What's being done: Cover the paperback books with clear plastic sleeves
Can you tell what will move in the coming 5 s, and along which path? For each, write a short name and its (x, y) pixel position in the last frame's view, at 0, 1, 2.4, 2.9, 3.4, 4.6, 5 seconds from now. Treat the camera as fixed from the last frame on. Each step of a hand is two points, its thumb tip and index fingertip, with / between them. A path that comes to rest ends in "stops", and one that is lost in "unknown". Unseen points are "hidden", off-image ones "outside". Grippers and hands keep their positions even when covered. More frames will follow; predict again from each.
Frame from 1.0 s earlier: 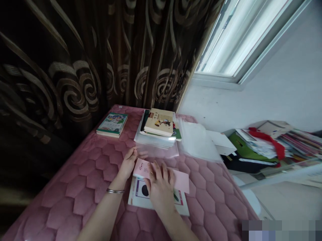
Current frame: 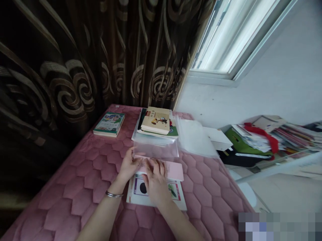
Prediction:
right hand: (146, 172)/(144, 160) (168, 160)/(174, 151) (174, 158)/(172, 160) (174, 160)/(172, 159) (175, 157)/(174, 164) (173, 159)/(171, 161) (173, 158)/(173, 164)

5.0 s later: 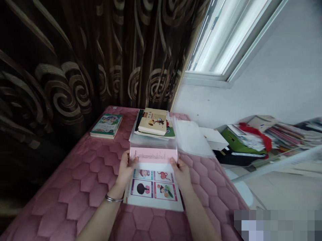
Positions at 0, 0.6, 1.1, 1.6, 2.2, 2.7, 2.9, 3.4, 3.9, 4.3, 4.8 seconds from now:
right hand: (170, 159)/(170, 165) (170, 159)/(171, 165) (168, 162)/(167, 158) (169, 162)/(167, 163) (170, 162)/(168, 162) (170, 162)/(169, 163) (170, 162)/(169, 163) (170, 161)/(169, 164) (172, 160)/(170, 162) (171, 160)/(171, 164) (170, 160)/(171, 165)

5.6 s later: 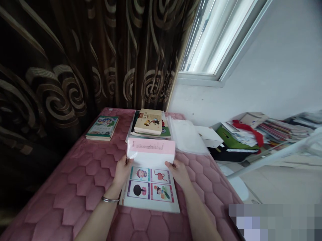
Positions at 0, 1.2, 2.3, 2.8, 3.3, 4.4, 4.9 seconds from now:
left hand: (133, 159)/(132, 160) (133, 157)/(133, 158) (156, 139)/(159, 142) (156, 141)/(159, 143) (157, 142)/(159, 144) (132, 142)/(131, 146) (125, 148)/(123, 153)
right hand: (166, 162)/(166, 166) (167, 161)/(167, 163) (168, 162)/(170, 167) (167, 162)/(169, 165) (172, 160)/(172, 156) (162, 144)/(161, 147) (164, 142)/(161, 144)

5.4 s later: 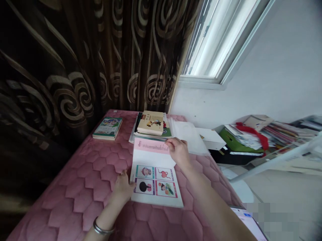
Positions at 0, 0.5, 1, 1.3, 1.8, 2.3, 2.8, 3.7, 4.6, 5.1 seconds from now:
pink paperback book: (155, 171) (159, 171) (158, 181) (149, 197) (149, 195) (149, 194) stops
clear plastic book sleeve: (153, 146) (155, 148) (157, 148) (147, 160) stops
left hand: (132, 182)/(127, 171) (142, 186)/(133, 173) (133, 197)/(132, 180) (121, 217)/(122, 197) (153, 179)/(150, 163) (152, 179)/(146, 164) (143, 167)/(143, 156) (146, 170)/(147, 161) (173, 184)/(170, 174) (166, 186)/(162, 173)
right hand: (168, 142)/(166, 145) (171, 144)/(168, 145) (170, 143)/(168, 146) (158, 155)/(156, 159) (157, 155)/(155, 157) (146, 164)/(145, 159) (146, 165)/(146, 156) (168, 161)/(166, 157) (168, 158)/(169, 157) (166, 155)/(169, 157)

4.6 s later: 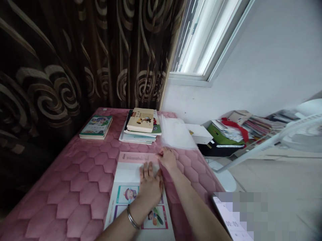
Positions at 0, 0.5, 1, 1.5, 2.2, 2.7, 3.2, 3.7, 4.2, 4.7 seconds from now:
pink paperback book: (139, 190) (141, 189) (140, 189) (141, 190) (141, 189) (140, 190) (145, 185) (148, 174) (149, 173) (135, 172)
clear plastic book sleeve: (139, 158) (140, 158) (138, 158) (139, 159) (139, 159) (140, 159) (156, 156) (170, 173) (172, 172) (136, 169)
left hand: (163, 180)/(160, 170) (156, 183)/(153, 170) (126, 187)/(125, 173) (127, 187)/(125, 174) (126, 186)/(124, 173) (152, 226)/(153, 215) (145, 226)/(150, 213) (114, 183)/(126, 181) (119, 168)/(121, 165) (118, 168)/(122, 166)
right hand: (158, 155)/(160, 154) (157, 152)/(160, 154) (152, 153)/(153, 152) (115, 163)/(125, 161) (130, 154)/(133, 152) (139, 160)/(142, 157) (157, 152)/(159, 154) (172, 167)/(179, 176) (173, 166)/(173, 168) (139, 172)/(133, 162)

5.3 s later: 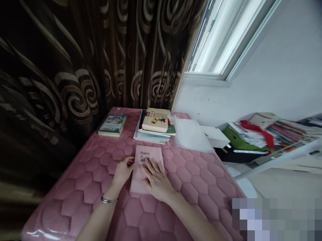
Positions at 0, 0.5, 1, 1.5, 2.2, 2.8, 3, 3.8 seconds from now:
right hand: (144, 181)/(141, 166) (142, 167)/(138, 158) (138, 150)/(137, 146) (132, 178)/(140, 159) (139, 188)/(148, 165) (154, 177)/(155, 160) (138, 165)/(141, 153) (153, 155)/(151, 154)

